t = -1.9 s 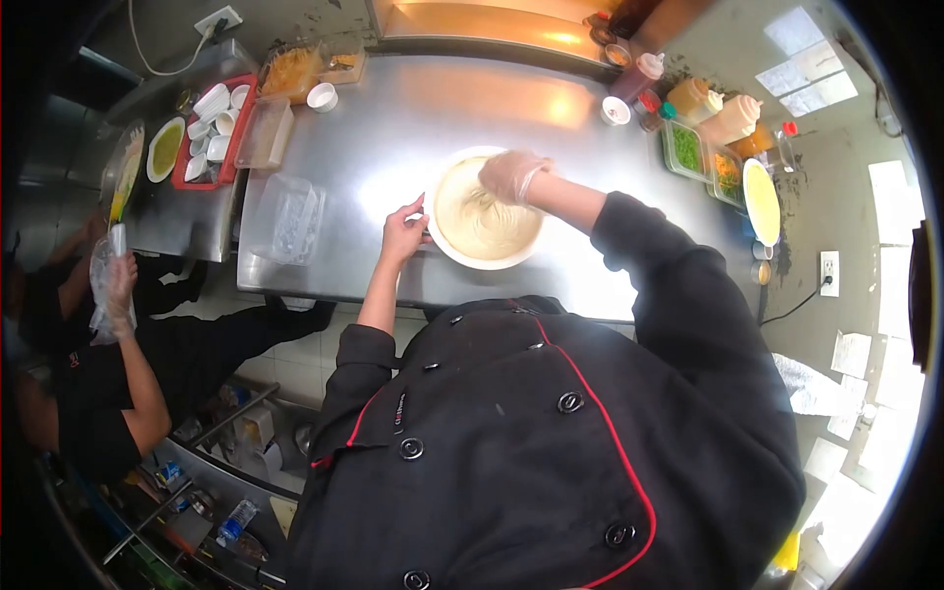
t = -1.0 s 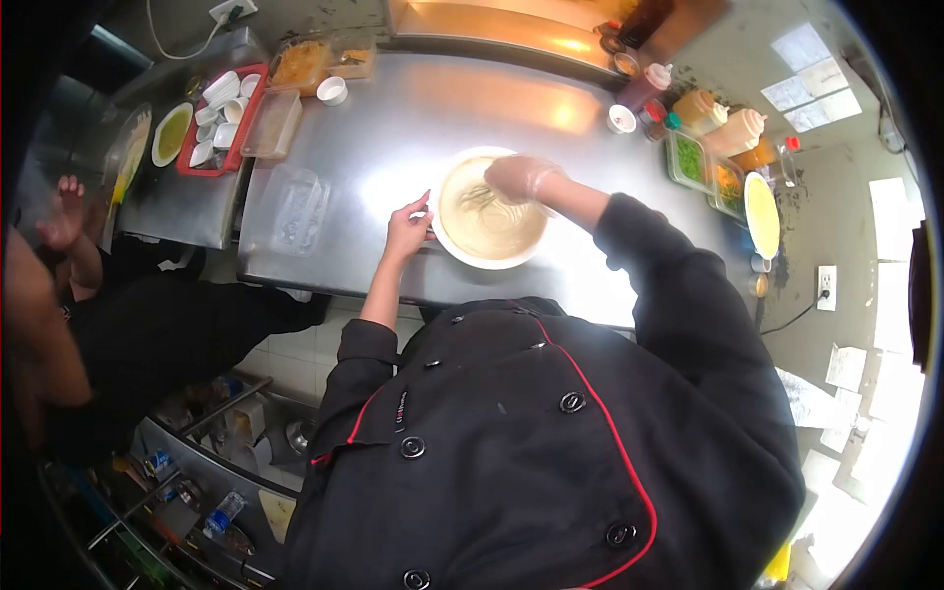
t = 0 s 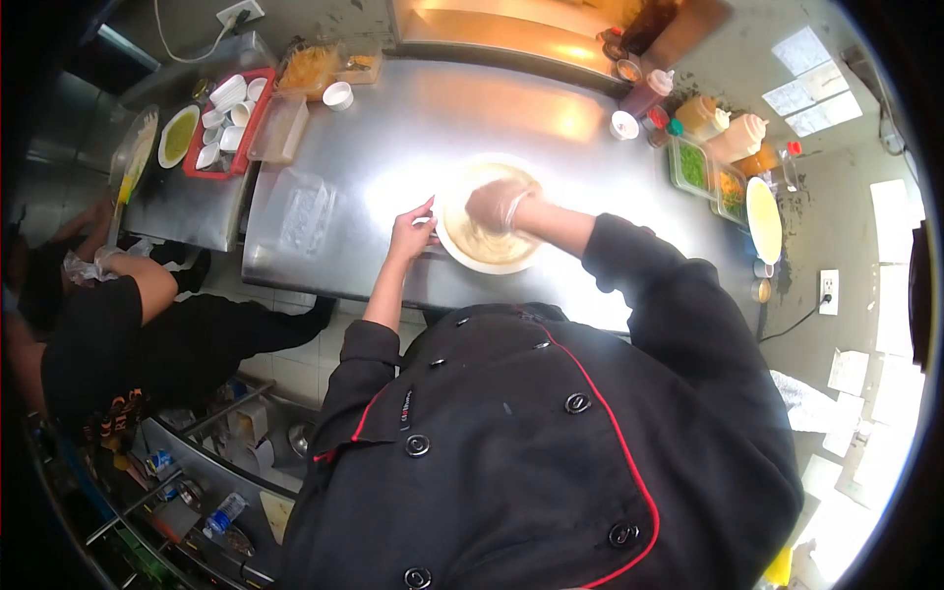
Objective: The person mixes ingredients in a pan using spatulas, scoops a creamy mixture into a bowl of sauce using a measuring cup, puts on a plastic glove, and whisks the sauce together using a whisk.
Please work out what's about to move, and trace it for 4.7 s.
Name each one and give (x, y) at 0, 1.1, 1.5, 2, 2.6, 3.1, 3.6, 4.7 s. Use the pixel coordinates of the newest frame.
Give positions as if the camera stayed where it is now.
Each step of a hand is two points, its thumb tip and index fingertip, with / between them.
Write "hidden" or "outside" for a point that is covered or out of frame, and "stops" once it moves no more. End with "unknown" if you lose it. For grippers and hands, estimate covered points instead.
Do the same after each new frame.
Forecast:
wire whisk: (479, 226) (503, 226) (509, 225) (489, 233) (513, 227) (482, 226) (500, 208) (483, 179)
left hand: (436, 219)/(434, 197) (434, 219)/(433, 196) (432, 219)/(433, 197) (433, 219)/(434, 197) (433, 218)/(434, 197) (433, 219)/(434, 198) (431, 217)/(435, 195) (449, 237)/(437, 210)
right hand: (492, 205)/(496, 202) (520, 208)/(527, 208) (527, 214)/(530, 213) (520, 230)/(523, 231) (525, 226)/(532, 227) (511, 222)/(516, 223) (527, 216)/(530, 218) (507, 174)/(517, 177)

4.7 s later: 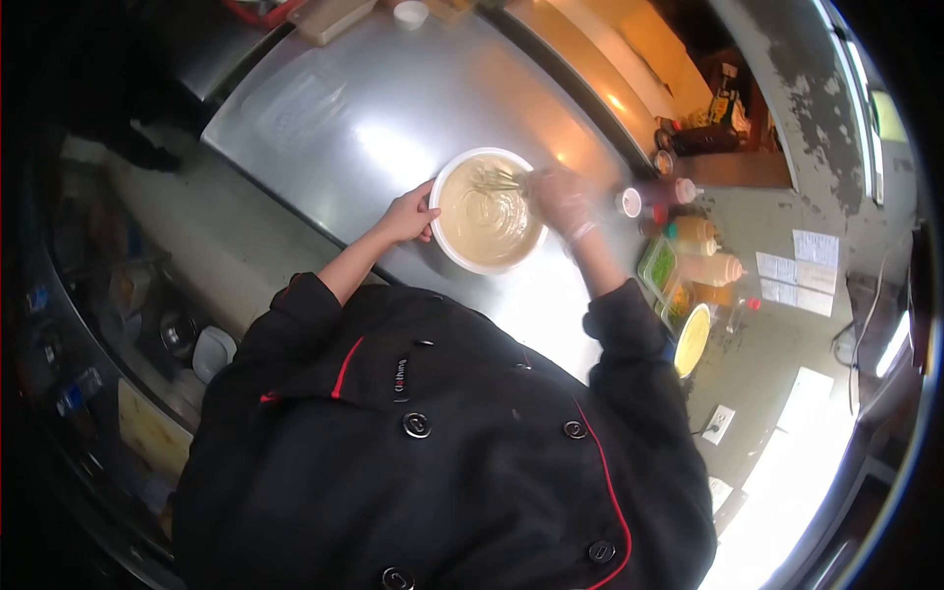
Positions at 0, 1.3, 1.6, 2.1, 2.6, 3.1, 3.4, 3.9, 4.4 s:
wire whisk: (506, 181) (506, 254) (514, 260) (492, 254) (488, 197) (512, 260) (516, 207) (526, 244) (537, 225)
right hand: (532, 191)/(537, 198) (531, 256)/(533, 260) (533, 259)/(533, 265) (521, 256)/(520, 260) (512, 193)/(510, 195) (533, 258)/(534, 261) (541, 229)/(539, 233) (535, 254)/(533, 256) (560, 226)/(557, 225)

